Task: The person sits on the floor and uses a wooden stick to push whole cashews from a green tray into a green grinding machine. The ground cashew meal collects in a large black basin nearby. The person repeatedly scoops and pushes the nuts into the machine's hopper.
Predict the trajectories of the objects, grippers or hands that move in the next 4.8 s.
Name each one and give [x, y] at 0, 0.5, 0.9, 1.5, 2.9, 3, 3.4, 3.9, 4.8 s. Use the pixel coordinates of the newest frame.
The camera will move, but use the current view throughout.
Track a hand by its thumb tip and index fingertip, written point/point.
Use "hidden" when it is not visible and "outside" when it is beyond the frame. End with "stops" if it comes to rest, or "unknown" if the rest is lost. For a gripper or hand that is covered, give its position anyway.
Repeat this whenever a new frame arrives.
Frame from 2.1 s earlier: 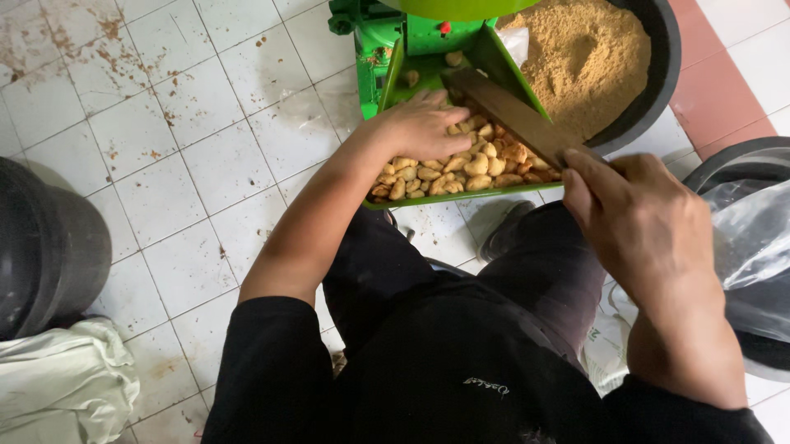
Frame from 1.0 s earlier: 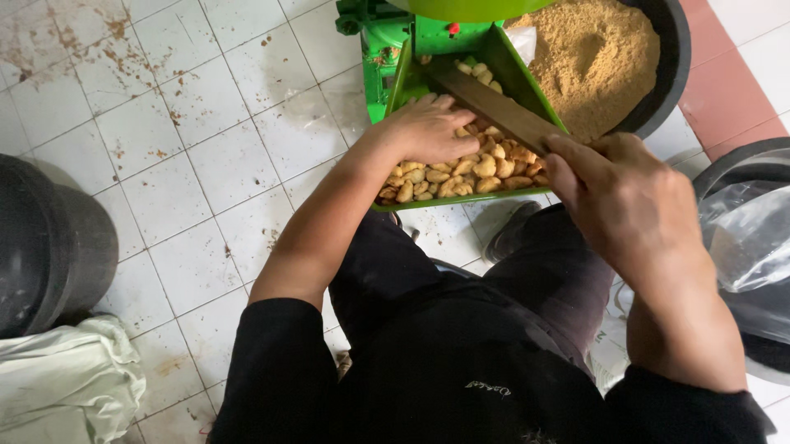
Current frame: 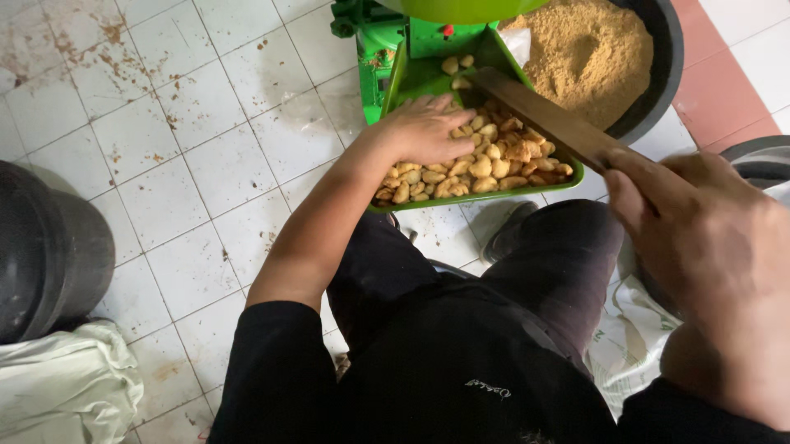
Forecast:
flat wooden stick: [553, 123] [533, 124] [512, 109] [517, 115] [502, 112] [491, 114] [505, 118] [553, 124] [528, 117]
pile of whole cashews: [475, 165] [471, 167] [463, 166] [464, 165] [461, 165] [460, 164] [464, 165] [469, 161] [448, 166]
right hand: [604, 177]/[617, 153] [578, 181]/[585, 160] [534, 165]/[541, 137] [540, 185]/[548, 150] [527, 165]/[530, 129] [525, 166]/[527, 134] [565, 187]/[567, 157] [604, 194]/[606, 157] [534, 170]/[542, 140]

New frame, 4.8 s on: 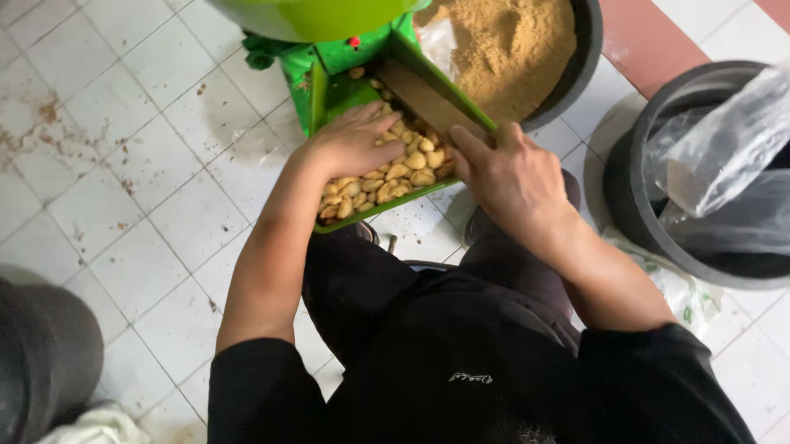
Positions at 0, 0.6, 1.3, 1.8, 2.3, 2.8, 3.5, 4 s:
flat wooden stick: [437, 111] [490, 141] [489, 128] [443, 112] [415, 106] [408, 100] [445, 103] [418, 103]
right hand: [455, 159]/[456, 129] [497, 202]/[507, 170] [525, 193]/[524, 160] [480, 155]/[479, 126] [456, 145]/[453, 114] [447, 142]/[441, 115] [481, 149]/[480, 112] [445, 152]/[445, 123]

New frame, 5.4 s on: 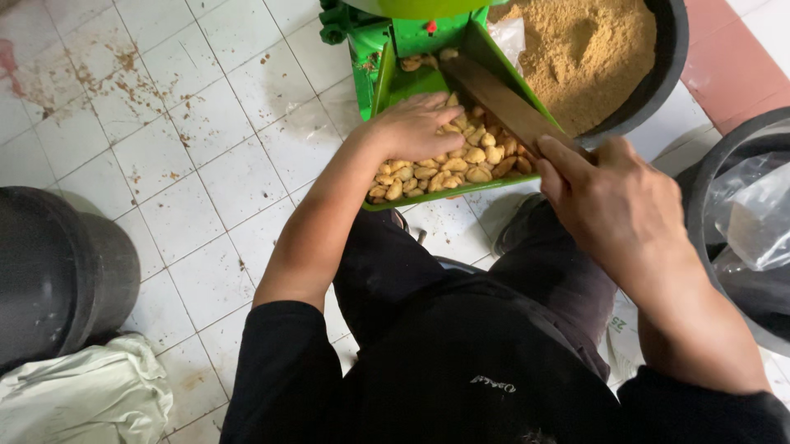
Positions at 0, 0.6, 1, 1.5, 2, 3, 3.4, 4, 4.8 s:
flat wooden stick: [509, 111] [507, 104] [500, 103] [504, 106] [480, 104] [480, 106] [519, 117] [525, 114] [514, 113]
right hand: [544, 167]/[547, 137] [535, 157]/[539, 127] [523, 154]/[527, 126] [540, 156]/[540, 124] [507, 151]/[509, 124] [499, 155]/[500, 124] [570, 188]/[572, 153] [562, 166]/[566, 136] [537, 162]/[540, 129]

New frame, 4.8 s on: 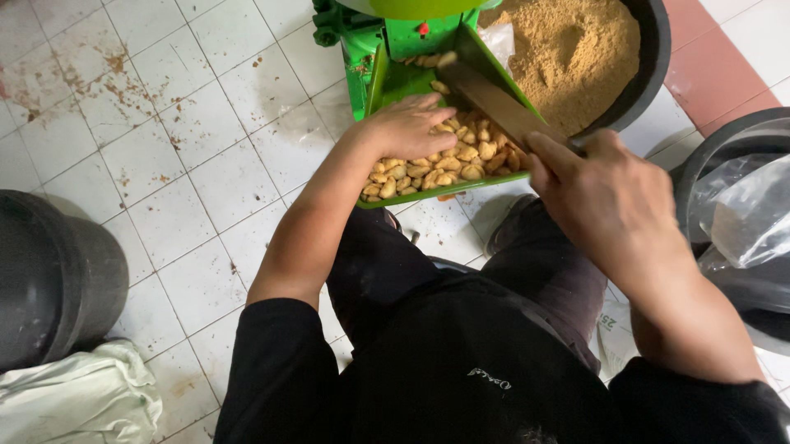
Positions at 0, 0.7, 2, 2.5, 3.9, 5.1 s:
flat wooden stick: [504, 111] [502, 107] [502, 116] [529, 118] [509, 115] [462, 69]
pile of whole cashews: [447, 158] [451, 159] [453, 159] [459, 157] [460, 162] [477, 166]
left hand: [454, 138]/[450, 108] [457, 138]/[452, 107] [457, 142]/[452, 108] [457, 141]/[456, 108] [462, 142]/[457, 109] [470, 141]/[469, 123]
right hand: [526, 157]/[528, 126] [533, 147]/[535, 120] [568, 184]/[571, 157] [575, 166]/[579, 137] [551, 157]/[560, 128] [433, 137]/[438, 138]

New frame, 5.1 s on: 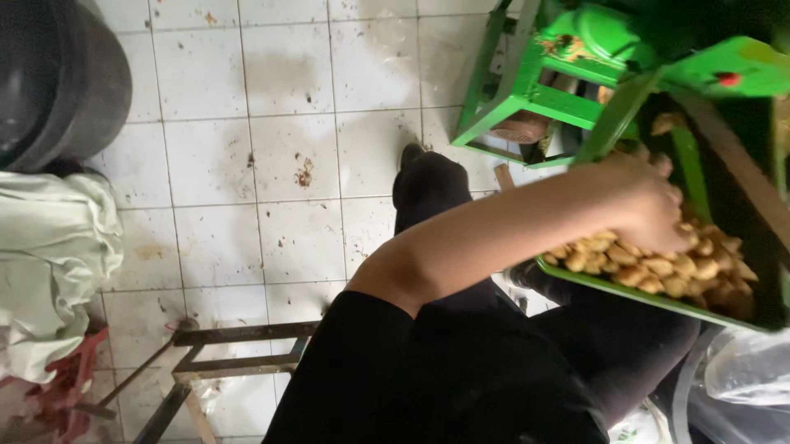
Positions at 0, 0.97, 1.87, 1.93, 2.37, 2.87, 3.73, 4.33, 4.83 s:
flat wooden stick: [741, 166] [719, 195] hidden hidden hidden hidden hidden [741, 219] outside
pile of whole cashews: [654, 261] [660, 284] [676, 286] [676, 285] [667, 285] [635, 275] [628, 254] [627, 237] [635, 232]
left hand: [679, 242]/[660, 201] [705, 255]/[679, 217] [766, 241]/[722, 239] [699, 195]/[719, 224] [661, 179]/[715, 212] [666, 171]/[726, 205] [688, 200]/[654, 224] [667, 229]/[654, 185] [665, 224]/[668, 175]
right hand: [640, 216]/[632, 211] [615, 189]/[609, 203] [622, 27]/[640, 30] [627, 26]/[645, 30] [599, 26]/[631, 42] [539, 3]/[574, 18] [529, 67]/[551, 65] [764, 344]/outside outside

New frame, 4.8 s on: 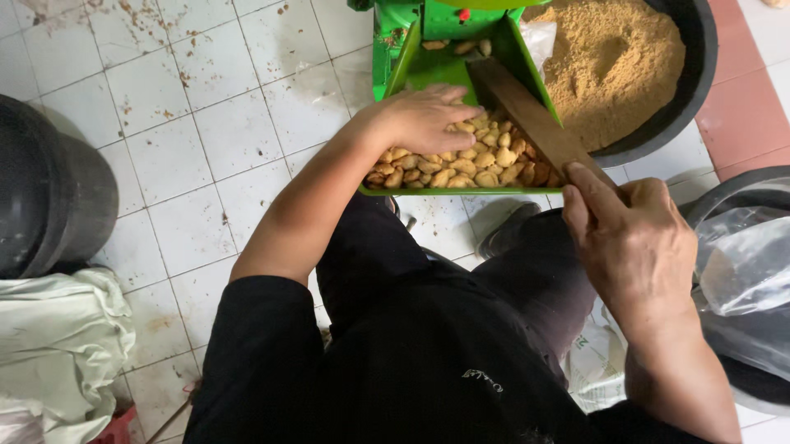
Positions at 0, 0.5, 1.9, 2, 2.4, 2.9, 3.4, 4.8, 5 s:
flat wooden stick: [533, 123] [526, 115] [516, 106] [516, 109] [544, 132] [522, 107] [538, 135] [559, 166] [570, 170]
pile of whole cashews: [465, 159] [464, 157] [458, 156] [464, 158] [465, 157] [462, 154] [460, 155] [426, 161] [424, 160]
left hand: [470, 142]/[478, 108] [470, 140]/[476, 107] [470, 138]/[475, 105] [470, 138]/[474, 104] [471, 137]/[476, 106] [469, 136]/[475, 103] [467, 139]/[473, 106] [442, 142]/[447, 109] [440, 141]/[449, 109]
right hand: [574, 191]/[584, 164] [548, 173]/[560, 151] [534, 156]/[545, 130] [552, 168]/[564, 146] [574, 193]/[587, 169] [549, 174]/[559, 147] [570, 202]/[587, 183] [529, 239]/[593, 233] [529, 232]/[592, 230]

